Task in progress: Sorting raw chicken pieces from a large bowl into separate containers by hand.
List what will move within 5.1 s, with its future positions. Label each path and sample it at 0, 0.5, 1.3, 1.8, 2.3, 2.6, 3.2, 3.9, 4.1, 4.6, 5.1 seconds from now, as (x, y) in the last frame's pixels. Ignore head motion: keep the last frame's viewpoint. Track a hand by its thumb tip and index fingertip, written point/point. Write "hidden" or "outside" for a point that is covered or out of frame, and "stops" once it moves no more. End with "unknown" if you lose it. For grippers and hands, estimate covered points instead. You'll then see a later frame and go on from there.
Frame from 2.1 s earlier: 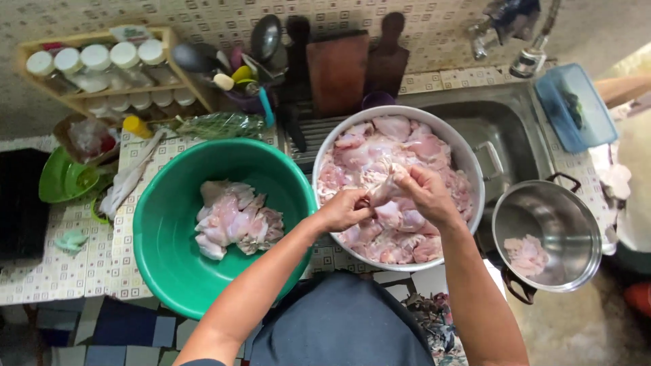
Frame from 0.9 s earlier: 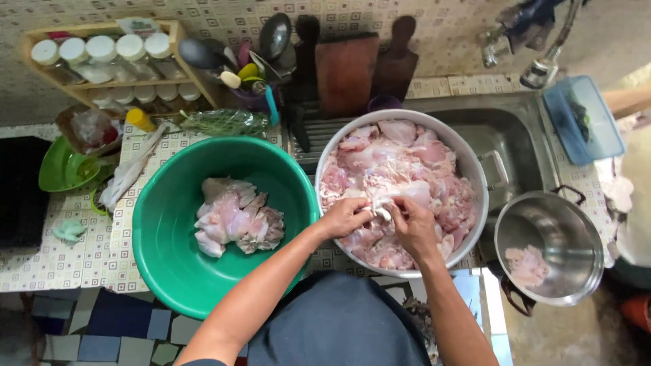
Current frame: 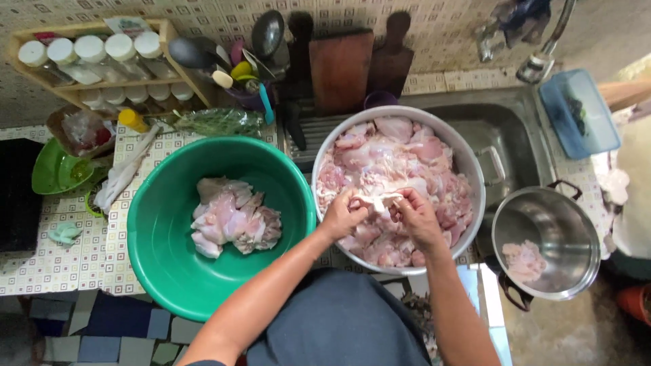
raw chicken piece: (368, 204) (367, 209) (367, 211) (363, 198) (252, 195) (240, 219) (238, 221) hidden hidden hidden hidden
raw chicken piece: hidden hidden hidden hidden hidden hidden (346, 207) (391, 211) (410, 209) (389, 213) (259, 217)
strip of chicken skin: hidden hidden (387, 210) (498, 213) (524, 255) (525, 258) hidden hidden hidden hidden hidden
left hand: (363, 212)/(363, 201) (367, 216)/(369, 212) (369, 215)/(373, 214) (369, 194)/(362, 203) (259, 186)/(255, 176) (243, 214)/(234, 214) (323, 173)/(317, 155) (389, 233)/(395, 218) (405, 226)/(407, 218) (388, 227)/(387, 227) (262, 215)/(263, 209)
right hand: (396, 200)/(394, 196) (378, 221)/(382, 217) (388, 210)/(380, 218) (506, 216)/(500, 222) (513, 260)/(533, 260) (530, 262)/(547, 259) (342, 217)/(337, 191) (411, 188)/(404, 186) (425, 190)/(419, 186) (392, 215)/(390, 220) (538, 233)/(551, 225)

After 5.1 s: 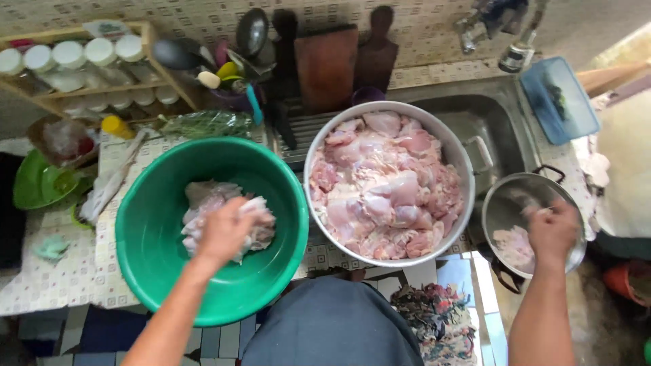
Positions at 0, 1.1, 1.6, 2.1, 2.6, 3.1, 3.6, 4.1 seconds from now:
raw chicken piece: (252, 213) (233, 220) (233, 220) (233, 220) (233, 220) (233, 220) (233, 220) hidden
large raw chicken thigh: (395, 193) (378, 206) (357, 198) (356, 201) (355, 204) (353, 207) (342, 211) (219, 213)
strip of chicken skin: hidden hidden hidden hidden hidden hidden (376, 199) (555, 179)
left hand: (256, 212)/(256, 206) (382, 240)/(370, 196) (347, 209)/(352, 202) (357, 209)/(357, 207) (362, 214)/(348, 217) (362, 211)/(350, 223) (348, 219)/(338, 232) (229, 219)/(225, 212)
right hand: (525, 215)/(538, 205) (386, 203)/(381, 201) (381, 216)/(383, 189) (373, 209)/(386, 215) (398, 195)/(390, 185) (369, 203)/(376, 213) (400, 192)/(405, 200) (594, 190)/(588, 201)

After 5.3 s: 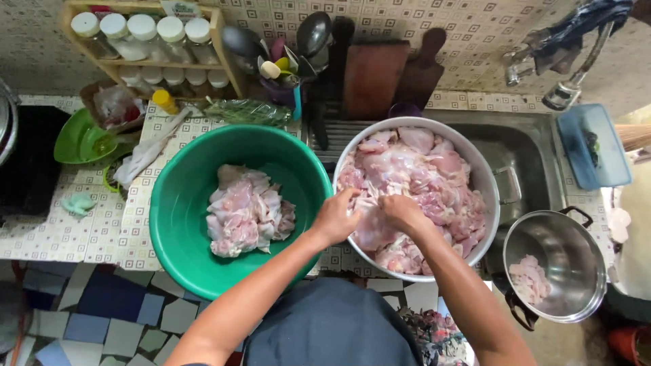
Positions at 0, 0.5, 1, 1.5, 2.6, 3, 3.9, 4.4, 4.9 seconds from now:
raw chicken drumstick: (372, 219) (404, 209) (397, 204) (388, 208) (255, 187) (274, 179) stops
raw chicken piece: hidden hidden hidden hidden hidden hidden (399, 204) (422, 213) (402, 213)
strip of chicken skin: hidden hidden hidden (413, 197) (599, 259) (546, 263) hidden hidden hidden
left hand: (360, 214)/(361, 195) (396, 222)/(398, 212) (397, 214)/(396, 196) (395, 213)/(399, 206) (255, 213)/(252, 189) (276, 199)/(270, 171) (360, 210)/(361, 183) (414, 229)/(419, 197) (398, 215)/(395, 212)
right hand: (385, 215)/(384, 210) (421, 223)/(422, 209) (403, 210)/(411, 215) (427, 194)/(430, 202) (594, 259)/(597, 258) (548, 273)/(546, 264) (399, 213)/(401, 201) (437, 203)/(427, 194) (462, 183)/(453, 185)

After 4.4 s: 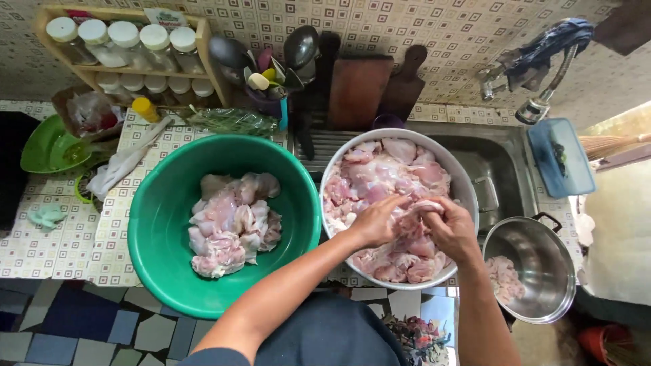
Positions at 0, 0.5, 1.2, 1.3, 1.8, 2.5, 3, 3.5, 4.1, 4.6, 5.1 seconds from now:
raw chicken piece: (411, 217) (390, 217) (372, 196) (370, 196) (382, 194) (363, 189) (351, 198) (234, 212) (226, 216) stops
raw chicken piece: hidden hidden hidden hidden hidden hidden hidden hidden (375, 224) (378, 204) (366, 191)
strip of chicken skin: hidden (443, 194) (481, 216) (526, 230) (510, 261) hidden hidden hidden hidden hidden hidden
strip of chicken skin: hidden hidden hidden hidden hidden (437, 204) (510, 229) (510, 262) hidden hidden hidden
left hand: (402, 232)/(407, 200) (386, 218)/(383, 215) (378, 198)/(378, 197) (373, 198)/(379, 197) (392, 198)/(399, 195) (368, 192)/(368, 174) (365, 201)/(361, 187) (279, 224)/(268, 216) (356, 225)/(361, 199) (378, 204)/(376, 197) (371, 186)/(366, 192)
right hand: (425, 207)/(415, 197) (448, 186)/(439, 188) (518, 214)/(506, 207) (561, 227)/(556, 223) (407, 236)/(416, 207) (443, 205)/(428, 216) (576, 232)/(539, 239) (504, 250)/(513, 267) (389, 229)/(383, 231) (399, 217)/(391, 226) (380, 229)/(378, 240)

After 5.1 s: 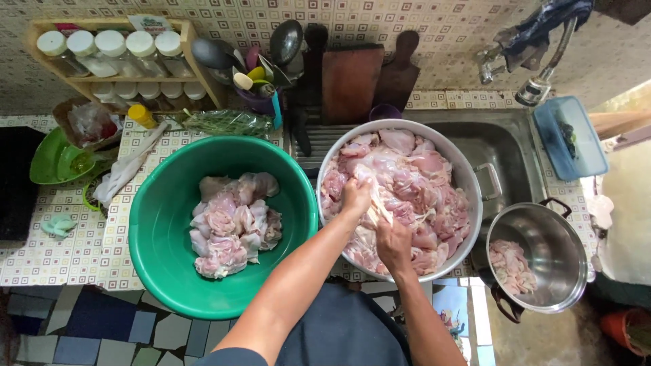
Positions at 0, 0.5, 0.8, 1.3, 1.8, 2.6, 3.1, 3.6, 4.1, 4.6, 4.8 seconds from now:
raw chicken piece: (364, 185) (325, 180) (248, 218) (233, 227) stops
raw chicken piece: hidden hidden hidden (333, 210) (368, 208) (365, 216) (359, 213) (365, 217) (358, 214) (349, 220) (356, 218)
strip of chicken skin: (380, 208) (534, 256) (501, 253) hidden hidden hidden hidden hidden hidden hidden hidden
left hand: (369, 180)/(364, 186) (326, 185)/(326, 174) (263, 224)/(250, 204) (322, 208)/(315, 187) (359, 225)/(366, 195) (369, 220)/(365, 221) (359, 216)/(360, 217) (367, 223)/(367, 214) (367, 227)/(355, 228) (356, 228)/(349, 225) (356, 225)/(350, 218)
right hand: (379, 223)/(378, 235) (532, 254)/(535, 265) (490, 251)/(493, 255) (332, 225)/(331, 216) (386, 207)/(382, 211) (372, 221)/(373, 218) (387, 205)/(386, 205) (370, 224)/(370, 211) (372, 218)/(377, 219) (388, 201)/(384, 205) (383, 214)/(371, 204)

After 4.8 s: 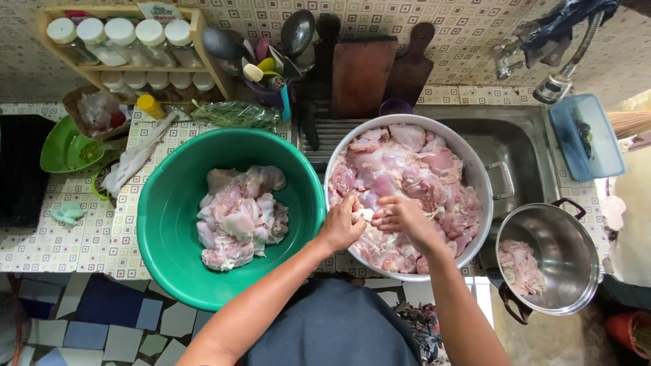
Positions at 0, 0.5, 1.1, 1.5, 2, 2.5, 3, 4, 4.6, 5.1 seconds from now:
raw chicken piece: (362, 215) (366, 212) (357, 214) (360, 237) (374, 213) (370, 216) (364, 212) (272, 208) (250, 221) (250, 221)
strip of chicken skin: (377, 208) (374, 210) (372, 212) hidden hidden hidden (378, 209) (561, 234) hidden hidden
left hand: (362, 221)/(356, 214) (368, 219)/(362, 222) (368, 225)/(363, 230) (364, 231)/(362, 238) (371, 216)/(371, 218) (370, 222)/(369, 223) (378, 223)/(367, 223) (276, 220)/(276, 211) (363, 221)/(360, 200) (400, 206)/(401, 202)
right hand: (390, 211)/(378, 200) (375, 218)/(382, 224) (375, 215)/(381, 230) (425, 192)/(427, 208) (384, 217)/(382, 207) (379, 225)/(385, 230) (383, 212)/(389, 218) (559, 242)/(566, 237) (415, 222)/(414, 212) (418, 207)/(419, 216)

